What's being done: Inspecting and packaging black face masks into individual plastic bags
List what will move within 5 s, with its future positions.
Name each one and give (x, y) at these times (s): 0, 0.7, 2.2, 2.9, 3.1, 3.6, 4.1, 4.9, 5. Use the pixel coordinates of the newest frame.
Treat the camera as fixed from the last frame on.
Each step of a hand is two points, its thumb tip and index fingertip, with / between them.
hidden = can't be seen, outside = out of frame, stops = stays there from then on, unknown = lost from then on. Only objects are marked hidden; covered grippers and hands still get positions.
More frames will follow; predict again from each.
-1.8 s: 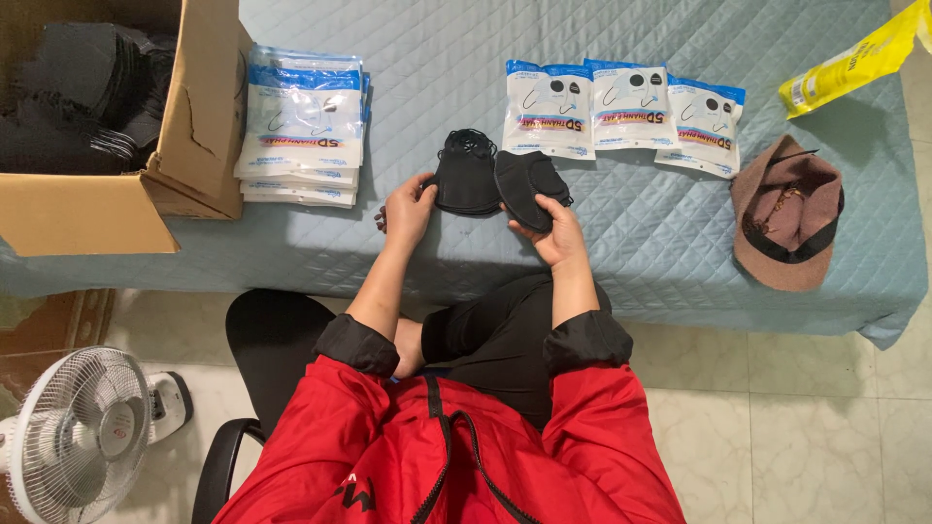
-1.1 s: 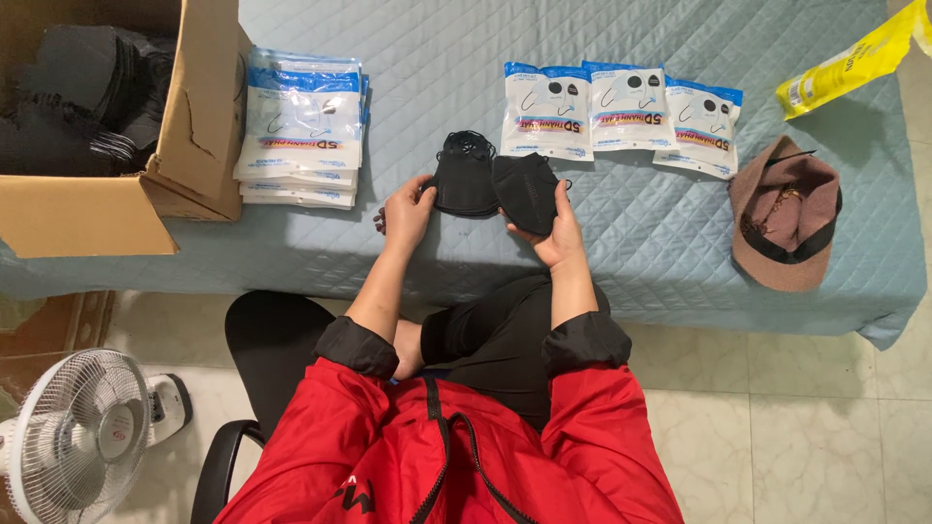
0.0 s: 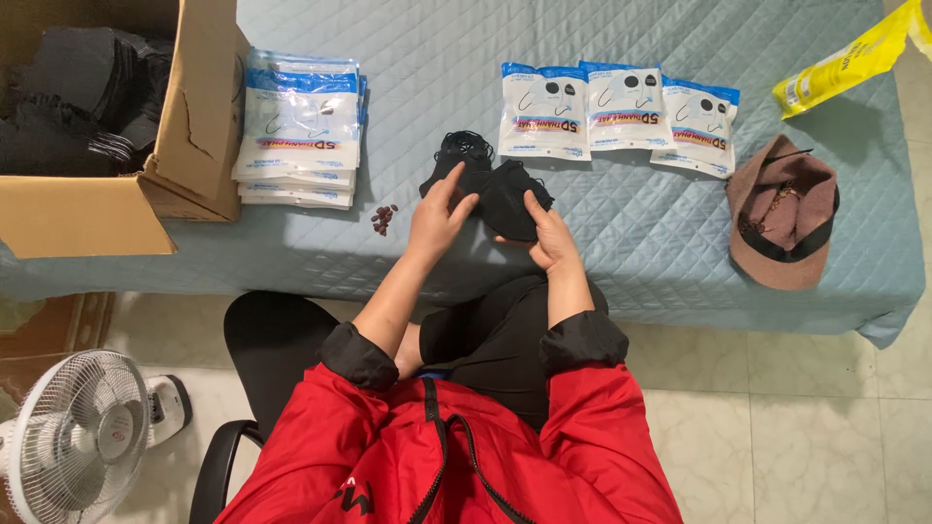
bunch of black face masks: (513, 201) (511, 203) (535, 189) (534, 189) (534, 190) (533, 190) (533, 192) (521, 191) (517, 192)
black face mask: (510, 201) (506, 201) (462, 174) stops
black face mask: hidden hidden (535, 189) (534, 189) (534, 191) (534, 190) (533, 192) (521, 191) (517, 193)
left hand: (473, 194)/(461, 164) (471, 200)/(469, 196) (432, 187)/(431, 175) (431, 189)/(430, 176) (432, 189)/(431, 177) (432, 188)/(431, 176) (431, 189)/(430, 176) (428, 186)/(421, 168) (433, 186)/(428, 169)
right hand: (525, 190)/(514, 196) (525, 189)/(515, 194) (556, 176)/(538, 187) (553, 176)/(539, 187) (553, 176)/(539, 187) (552, 177)/(539, 189) (553, 177)/(538, 190) (553, 175)/(525, 186) (549, 176)/(522, 187)

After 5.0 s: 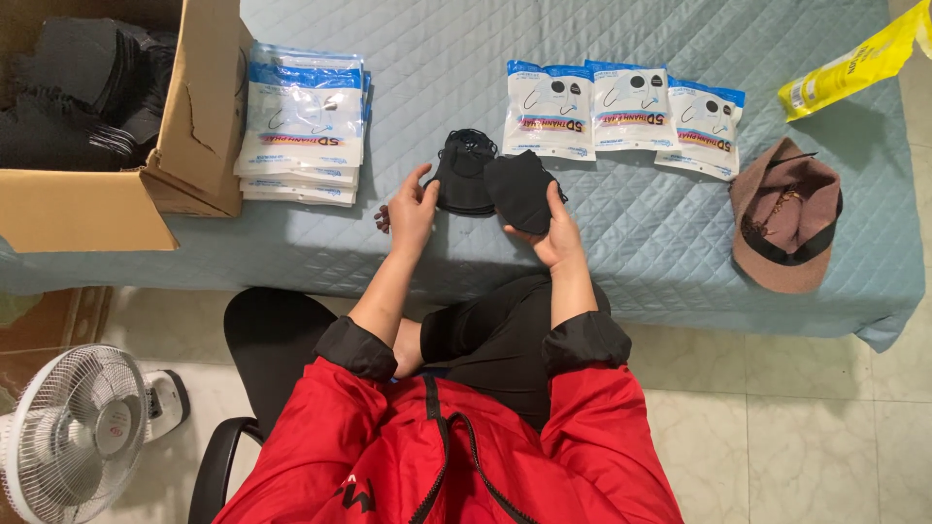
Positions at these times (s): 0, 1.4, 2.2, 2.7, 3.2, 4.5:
bunch of black face masks: (520, 192) (518, 196) (549, 185) (542, 187) (529, 191) (549, 189)
black face mask: (520, 192) (507, 193) (479, 150) (467, 176) (467, 176) hidden
black face mask: hidden hidden (549, 185) (542, 187) (529, 191) (489, 168)
left hand: (436, 185)/(431, 167) (478, 198)/(463, 176) (442, 161)/(439, 157) (434, 184)/(432, 171) (437, 188)/(431, 173) (449, 165)/(449, 158)
right hand: (553, 176)/(525, 187) (527, 191)/(519, 190) (570, 175)/(552, 182) (566, 175)/(552, 184) (565, 175)/(536, 185) (566, 179)/(545, 185)

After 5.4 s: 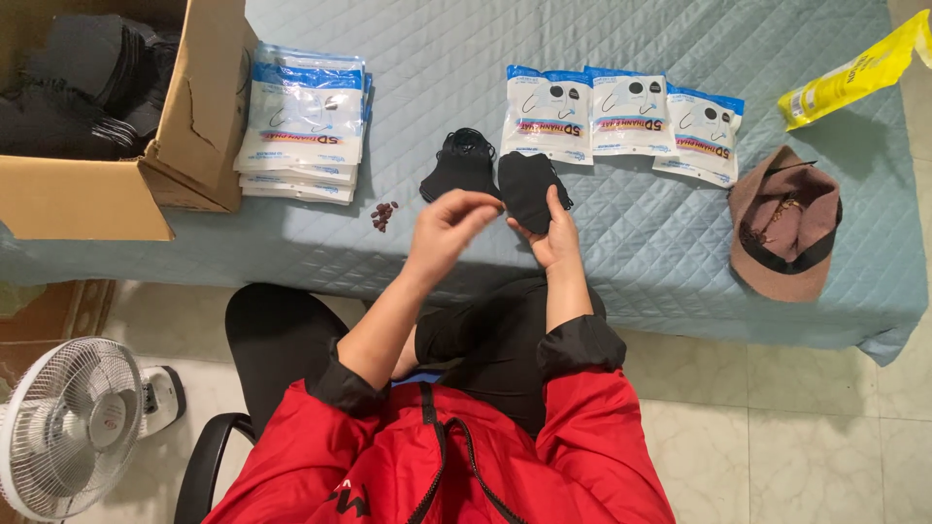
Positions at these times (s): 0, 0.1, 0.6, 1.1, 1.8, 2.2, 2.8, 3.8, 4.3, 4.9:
bunch of black face masks: (530, 189) (532, 190) (533, 191) (532, 190) (533, 192) (533, 192) (542, 186) (531, 185) (507, 201) (506, 205)
black face mask: (530, 189) (531, 190) (533, 192) (532, 190) (532, 191) (532, 190) (542, 184) (532, 183) (504, 199) (499, 200)
left hand: (500, 210)/(499, 198) (538, 294)/(546, 278) outside outside (495, 523)/outside (484, 510)/(528, 523) (478, 218)/(479, 215) (455, 227)/(456, 224) (469, 201)/(454, 172) (471, 210)/(456, 187)
right hand: (550, 182)/(533, 191) (550, 181)/(532, 192) (553, 186)/(531, 185) (553, 186)/(532, 185) (553, 188)/(535, 185) (554, 185)/(532, 186) (562, 178)/(540, 186) (566, 176)/(532, 180) (524, 196)/(504, 204) (518, 200)/(509, 205)

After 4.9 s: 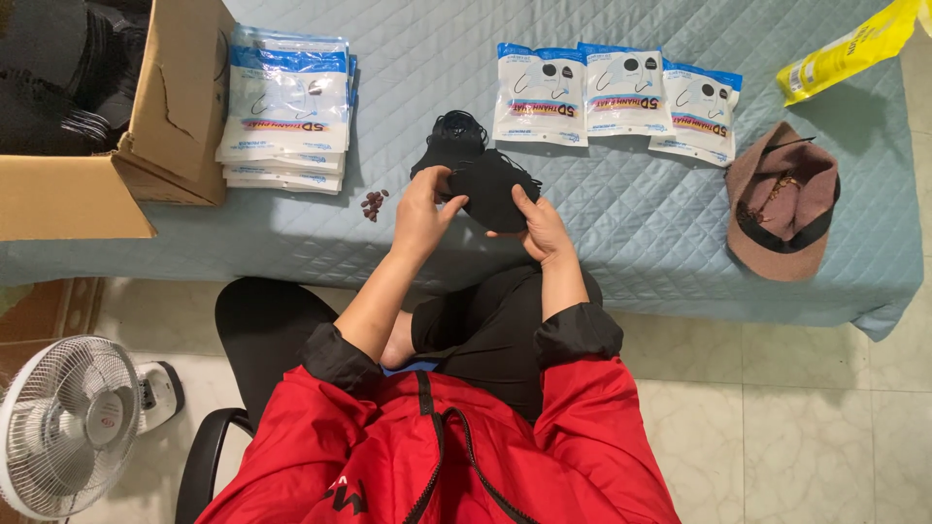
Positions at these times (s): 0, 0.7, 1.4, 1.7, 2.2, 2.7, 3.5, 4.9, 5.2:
bunch of black face masks: (501, 192) (501, 194) (539, 166) (529, 168) (518, 170) (517, 171) (504, 185) (531, 171) (527, 174)
black face mask: (494, 189) (495, 191) (458, 151) (457, 164) (450, 158) (450, 158) (450, 158) hidden hidden
black face mask: hidden hidden (540, 166) (528, 167) (511, 168) (507, 169) (491, 181) (443, 154) (443, 154)
left hand: (465, 198)/(449, 174) (454, 186)/(454, 183) (420, 153)/(418, 152) (422, 167)/(419, 161) (424, 168)/(422, 159) (425, 169)/(418, 154) (460, 179)/(456, 173) (420, 170)/(421, 156) (420, 171)/(423, 157)
right hand: (513, 187)/(504, 192) (513, 188)/(504, 191) (558, 169)/(553, 174) (549, 170)/(544, 173) (538, 172)/(531, 174) (538, 171)/(533, 176) (515, 183)/(512, 181) (547, 167)/(536, 174) (543, 169)/(531, 177)

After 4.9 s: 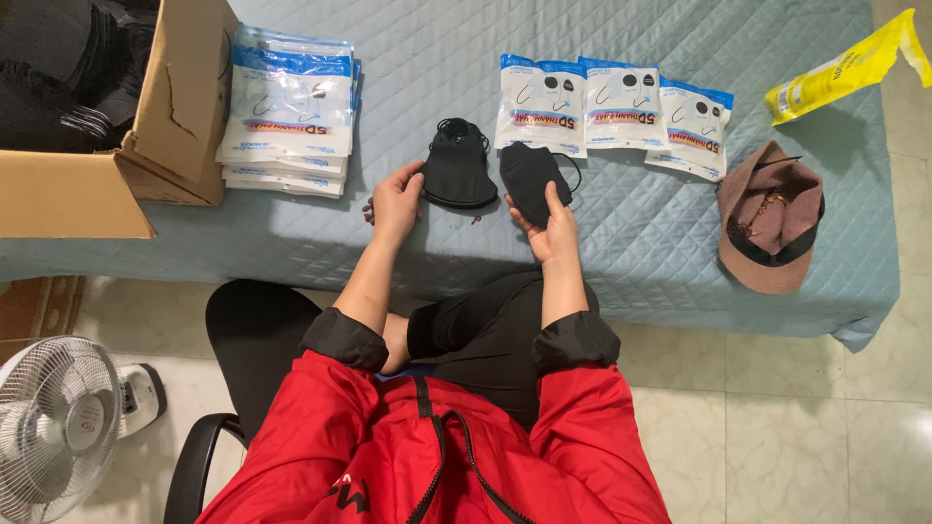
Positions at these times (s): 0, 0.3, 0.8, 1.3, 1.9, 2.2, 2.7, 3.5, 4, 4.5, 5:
bunch of black face masks: (532, 182) (528, 184) (521, 185) (514, 189) (506, 193) (508, 193) (531, 184) (533, 181) (531, 181) (528, 183) (519, 183)
black face mask: (532, 182) (527, 184) (520, 186) (515, 189) (503, 192) (500, 189) (481, 144) (459, 165) stops
left hand: (420, 177)/(422, 163) (420, 178)/(423, 164) (420, 177)/(423, 164) (415, 175)/(415, 159) (476, 192)/(467, 174) (462, 187)/(463, 182) (430, 147)/(430, 141) (418, 177)/(420, 168) stops
right hand: (547, 178)/(536, 184) (543, 180)/(531, 188) (555, 176)/(522, 184) (538, 181)/(516, 189) (523, 186)/(511, 192) (532, 182)/(519, 186) (551, 176)/(534, 182) (558, 175)/(539, 181) (557, 175)/(540, 183) (570, 172)/(536, 178) (556, 176)/(531, 182)

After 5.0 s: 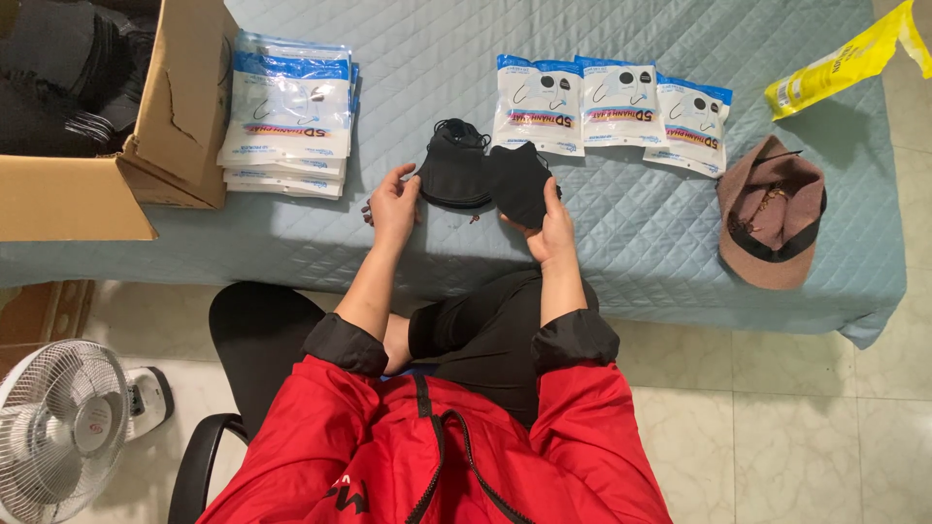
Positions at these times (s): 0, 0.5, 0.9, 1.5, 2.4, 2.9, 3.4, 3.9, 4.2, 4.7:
bunch of black face masks: (517, 183) (506, 191) (504, 195) (534, 182) (524, 184) (517, 184) (507, 192) (503, 196) (504, 196) (535, 179)
black face mask: (517, 183) (503, 191) (499, 193) (458, 166) (452, 162) (452, 162) (452, 162) (452, 162) (452, 162) hidden
black face mask: hidden hidden hidden (534, 182) (524, 184) (517, 184) (507, 192) (500, 194) (496, 193) (467, 156)
left hand: (416, 180)/(414, 168) (464, 186)/(458, 168) (462, 190)/(460, 187) (422, 174)/(421, 165) (420, 176)/(418, 164) (418, 176)/(416, 163) (436, 178)/(434, 158) (471, 189)/(463, 171) (461, 189)/(460, 183) (425, 155)/(422, 150)
right hand: (554, 175)/(529, 182) (525, 184)/(510, 185) (532, 184)/(520, 190) (559, 175)/(536, 184) (561, 173)/(529, 181) (549, 176)/(526, 184) (534, 178)/(513, 189) (521, 183)/(505, 192) (528, 182)/(515, 187) (557, 172)/(541, 181)

